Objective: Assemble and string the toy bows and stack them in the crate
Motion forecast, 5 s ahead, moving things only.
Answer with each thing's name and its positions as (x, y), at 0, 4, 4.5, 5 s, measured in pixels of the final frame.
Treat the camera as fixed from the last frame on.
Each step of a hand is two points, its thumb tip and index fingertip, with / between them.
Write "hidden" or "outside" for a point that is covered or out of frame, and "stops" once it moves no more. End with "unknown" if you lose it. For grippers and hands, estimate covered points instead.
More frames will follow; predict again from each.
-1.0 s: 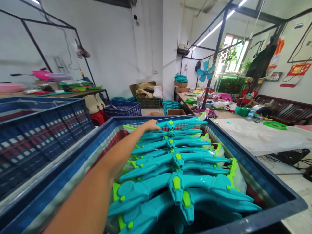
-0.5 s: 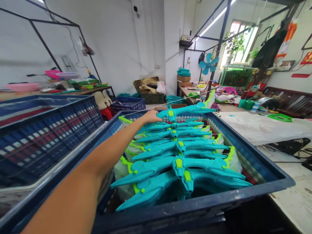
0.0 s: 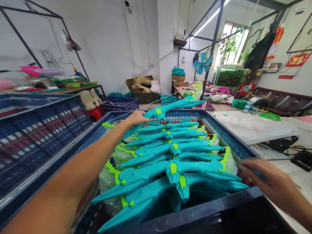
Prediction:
teal toy bow: (159, 112) (170, 124) (172, 124) hidden
left hand: (150, 120)/(148, 120) (162, 127)/(162, 120) (173, 124)/(172, 121) unknown
right hand: (228, 155)/(224, 153) (184, 140)/(187, 135) (184, 139)/(186, 130) outside

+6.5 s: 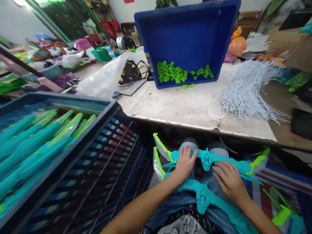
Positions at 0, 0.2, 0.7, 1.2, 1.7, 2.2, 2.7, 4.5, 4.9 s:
teal toy bow: (207, 159) (206, 159) (205, 159) (203, 157) (204, 161) (206, 162) (207, 161) (201, 145) (202, 154)
green plastic cap: hidden hidden hidden (190, 88) (204, 141) (207, 164) (207, 166) hidden hidden
handful of green caps: hidden hidden hidden hidden hidden hidden hidden (178, 99) (185, 100)
left hand: (193, 161)/(197, 150) (197, 161)/(203, 153) (202, 163)/(206, 151) (201, 162)/(202, 150) (200, 156)/(204, 155) (206, 157)/(207, 157) (208, 163)/(207, 156) (204, 152)/(201, 151) (207, 154)/(202, 152)
right hand: (215, 174)/(212, 169) (217, 149)/(213, 146) (196, 97)/(194, 96) (190, 90)/(190, 89) (203, 141)/(202, 138) (206, 167)/(205, 163) (205, 168)/(207, 151) (175, 95)/(177, 95) (173, 110)/(172, 109)

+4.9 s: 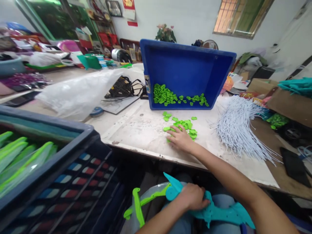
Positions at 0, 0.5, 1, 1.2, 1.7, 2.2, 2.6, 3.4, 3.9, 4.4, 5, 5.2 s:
teal toy bow: (207, 208) (212, 212) (215, 212) (216, 214) (219, 217) (216, 215) (214, 213) (228, 230) stops
teal toy bow: outside outside outside outside outside outside outside outside (222, 233) (224, 224) outside outside
green plastic cap: (169, 140) (203, 154) (205, 158) (210, 180) (206, 206) (204, 205) (207, 208) hidden hidden hidden hidden hidden
green plastic cap: hidden hidden hidden hidden hidden hidden hidden (208, 152) (212, 162) (246, 219) outside outside
left hand: (210, 203)/(202, 195) (209, 200)/(202, 193) (208, 199)/(203, 198) (206, 198)/(202, 200) (210, 200)/(205, 201) (211, 202)/(204, 198) (209, 202)/(203, 195) outside outside/(210, 222) (219, 233)/(214, 215) outside outside
right hand: (171, 139)/(169, 138) (199, 156)/(201, 153) (209, 163)/(204, 161) (214, 188)/(208, 182) (210, 211)/(204, 204) (205, 209)/(207, 188) (207, 197)/(205, 188) (212, 152)/(211, 155) (212, 166)/(209, 161) (244, 230)/(241, 219) outside outside

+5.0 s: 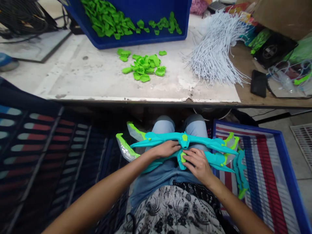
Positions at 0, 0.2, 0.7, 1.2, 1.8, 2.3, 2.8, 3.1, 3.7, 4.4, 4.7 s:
teal toy bow: (184, 140) (184, 140) (184, 140) (184, 140) (181, 127) stops
green plastic cap: hidden hidden hidden hidden hidden (160, 71) (164, 73) (164, 75) (185, 89) (181, 159) (181, 157)
left hand: (182, 147)/(181, 151) (184, 153)/(185, 151) (184, 156)/(183, 149) (183, 167)/(180, 155) (186, 165)/(178, 152) (185, 163)/(179, 151) (185, 163)/(179, 153) (185, 163)/(180, 151) (182, 158)/(180, 151) (184, 153)/(178, 154) (184, 159)/(178, 154)
right hand: (183, 162)/(180, 158) (183, 162)/(181, 158) (180, 163)/(183, 149) (187, 136)/(186, 131) (183, 129)/(182, 121) (161, 74)/(161, 72) (167, 74)/(164, 71) (164, 73)/(163, 72) (184, 89)/(181, 85) (183, 165)/(179, 161) (181, 161)/(180, 159)

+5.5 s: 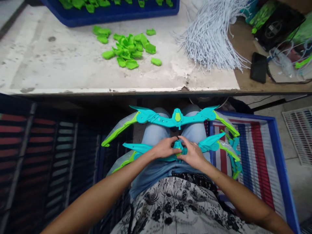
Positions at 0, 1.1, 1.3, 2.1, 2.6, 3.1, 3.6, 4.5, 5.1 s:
teal toy bow: (177, 118) (170, 122) (170, 123) (171, 122) (172, 121) (172, 121) (171, 121) (175, 121) (175, 121)
teal toy bow: (178, 149) (194, 137) stops
white string: hidden hidden hidden hidden hidden hidden (234, 29) (231, 108) (230, 117)
white string: hidden hidden hidden hidden hidden hidden (237, 30) (251, 101) (242, 109)
left hand: (182, 151)/(180, 143) (173, 130)/(172, 117) (174, 131)/(173, 117) unknown
right hand: (178, 156)/(178, 137) (229, 62)/(228, 61) (231, 61)/(230, 58) (233, 45)/(233, 49) (230, 54)/(233, 59) (235, 45)/(235, 46) (223, 43)/(227, 45) (253, 122)/(243, 126) (252, 156)/(245, 159)

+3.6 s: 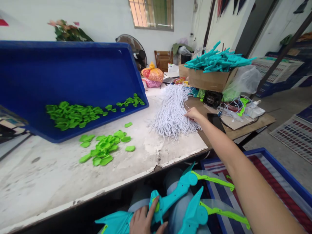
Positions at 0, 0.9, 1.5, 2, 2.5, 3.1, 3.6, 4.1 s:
teal toy bow: (156, 206) (155, 214) stops
teal toy bow: (191, 219) (191, 219) (191, 219) outside outside outside outside outside
white string: (185, 107) (211, 166) (220, 170) (215, 172) (214, 171) (219, 169) (217, 207) outside
white string: (187, 108) (219, 162) (220, 164) (221, 166) (221, 165) (220, 162) (223, 165) (220, 172)
left hand: (161, 217)/(157, 197) (235, 208)/(234, 216) outside outside outside outside unknown
right hand: (182, 116)/(185, 116) (231, 188)/(228, 192) outside outside outside (255, 229)/(248, 225) outside (271, 231)/(265, 223)

